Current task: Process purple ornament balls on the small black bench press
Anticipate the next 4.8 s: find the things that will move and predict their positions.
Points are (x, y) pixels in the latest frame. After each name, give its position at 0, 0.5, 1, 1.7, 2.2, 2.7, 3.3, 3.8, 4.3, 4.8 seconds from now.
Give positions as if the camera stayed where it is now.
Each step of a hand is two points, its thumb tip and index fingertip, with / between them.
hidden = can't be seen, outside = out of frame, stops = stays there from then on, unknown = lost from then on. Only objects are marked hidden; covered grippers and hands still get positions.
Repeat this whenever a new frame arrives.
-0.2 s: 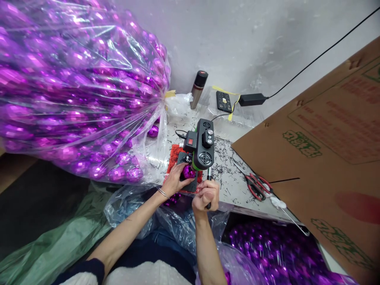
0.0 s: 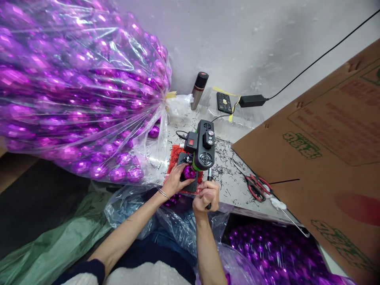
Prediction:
shiny purple ornament ball: (189, 173) (189, 172) (185, 188) hidden hidden hidden hidden hidden hidden hidden
shiny purple ornament ball: (154, 132) (154, 132) (154, 132) (154, 130) (155, 134) (165, 155) (186, 171) (189, 172) stops
black-handled press lever: (210, 192) (203, 193) (217, 191) (213, 191) (213, 191) (217, 190) (218, 190) (215, 191) (209, 191) (203, 193)
left hand: (193, 179)/(189, 165) (193, 179)/(189, 165) (180, 186)/(181, 170) (159, 136)/(160, 128) (163, 136)/(158, 129) (160, 150)/(164, 147) (187, 176)/(183, 163) (193, 178)/(188, 164) stops
right hand: (210, 193)/(199, 197) (206, 194)/(196, 196) (219, 183)/(206, 194) (213, 187)/(201, 195) (212, 187)/(201, 195) (217, 183)/(206, 193) (217, 183)/(206, 192) (213, 186)/(203, 194) (209, 192)/(198, 196) (205, 193)/(196, 196)

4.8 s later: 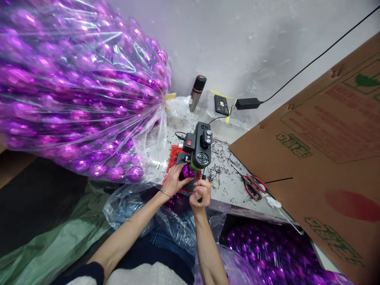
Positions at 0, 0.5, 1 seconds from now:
shiny purple ornament ball: (188, 172) (182, 203) hidden
black-handled press lever: (202, 190) (213, 188) (211, 188)
left hand: (192, 177)/(188, 164) (181, 207)/(186, 194) (147, 259)/(154, 259)
right hand: (204, 189)/(195, 193) (213, 183)/(203, 191) (212, 184)/(201, 193)

